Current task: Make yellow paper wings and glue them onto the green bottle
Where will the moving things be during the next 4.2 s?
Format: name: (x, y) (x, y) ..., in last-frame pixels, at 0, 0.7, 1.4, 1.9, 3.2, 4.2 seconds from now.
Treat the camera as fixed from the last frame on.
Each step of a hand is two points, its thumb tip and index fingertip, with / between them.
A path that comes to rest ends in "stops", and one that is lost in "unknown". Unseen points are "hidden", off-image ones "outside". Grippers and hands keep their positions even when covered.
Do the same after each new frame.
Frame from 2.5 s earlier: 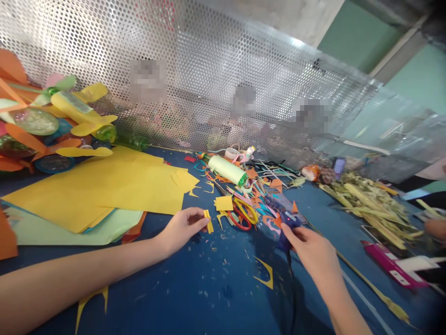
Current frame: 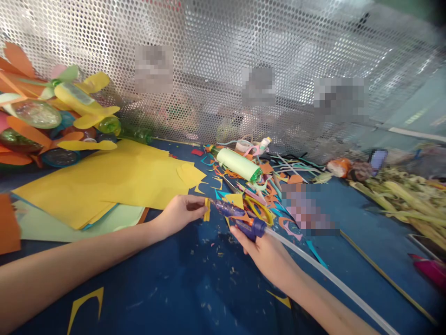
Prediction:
blue hot glue gun: (242, 220) (242, 221) (241, 226) (244, 226) (263, 209) (271, 202)
narrow folded yellow paper strip: (207, 209) (208, 210) (205, 203) (203, 197) (203, 201) (205, 201)
left hand: (208, 209)/(216, 205) (208, 210)/(216, 205) (206, 203)/(209, 202) (204, 197)/(208, 198) stops
right hand: (234, 229)/(236, 240) (234, 229)/(236, 238) (232, 232)/(228, 222) (236, 233)/(235, 233) (256, 208)/(254, 210) (269, 210)/(278, 231)

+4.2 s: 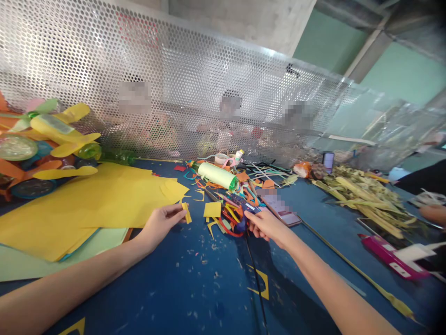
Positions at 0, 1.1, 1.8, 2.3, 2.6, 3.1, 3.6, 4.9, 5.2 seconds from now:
left hand: (186, 212)/(190, 210) (190, 215)/(192, 217) (190, 218)/(190, 219) (189, 217)/(189, 213) (189, 217)/(189, 215) (189, 216)/(189, 217) (189, 217)/(190, 218) (189, 216)/(192, 216) (190, 218)/(193, 216)
right hand: (243, 213)/(253, 231) (192, 223)/(195, 221) (194, 224)/(194, 224) (195, 223)/(195, 222) (194, 223)/(194, 223) (194, 225)/(193, 224) (193, 227)/(193, 227) (195, 223)/(194, 222) (196, 222)/(192, 224)

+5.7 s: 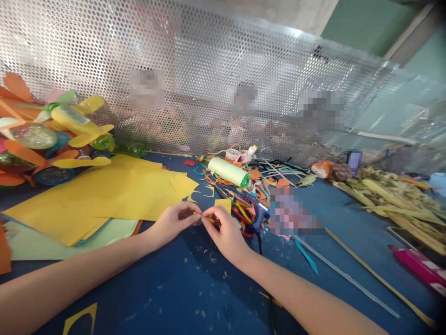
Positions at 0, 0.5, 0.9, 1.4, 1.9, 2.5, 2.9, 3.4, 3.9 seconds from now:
narrow folded yellow paper strip: (201, 215) (201, 213) (201, 211) (201, 208) (201, 209) (201, 207) (215, 192) stops
small yellow paper square: (223, 205) (223, 205) (223, 205) (223, 205) (223, 205) (223, 205) (223, 205) (212, 204) (197, 219)
left hand: (200, 216)/(202, 215) (197, 211)/(198, 212) (196, 208)/(197, 208) (193, 206)/(194, 204) (195, 209)/(197, 206) (186, 199)/(187, 201) (189, 202)/(191, 204) (190, 204)/(192, 206) (198, 225)/(199, 229)
right hand: (207, 218)/(203, 220) (208, 216)/(206, 215) (209, 215)/(206, 214) (212, 212)/(208, 211) (208, 215)/(206, 213) (210, 214)/(206, 211) (221, 203)/(215, 193) (221, 208)/(217, 210) (206, 229)/(204, 228)

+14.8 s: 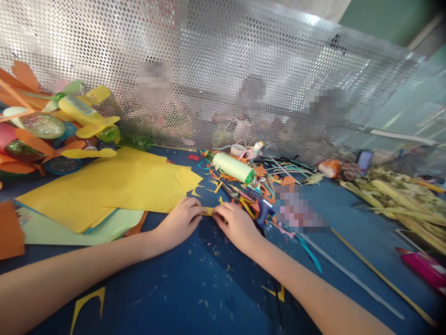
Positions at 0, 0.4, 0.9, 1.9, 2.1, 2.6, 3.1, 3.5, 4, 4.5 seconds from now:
small yellow paper square: (207, 211) (207, 216) (208, 215) (207, 215) (208, 214) (208, 215) (208, 214) (210, 215) (217, 223) (210, 202)
left hand: (199, 215)/(208, 214) (203, 216)/(206, 220) (204, 217)/(205, 220) (203, 215)/(208, 216) (204, 216)/(207, 218) (202, 213)/(206, 215) (206, 214)/(206, 216) (210, 214)/(209, 217) (202, 227)/(216, 225) (208, 206)/(205, 188)
right hand: (215, 215)/(213, 217) (213, 219)/(212, 222) (215, 220)/(214, 221) (216, 220)/(212, 221) (215, 218)/(213, 220) (215, 217)/(211, 219) (214, 216)/(212, 220) (215, 214)/(213, 217) (213, 215)/(210, 228) (215, 207)/(210, 215)

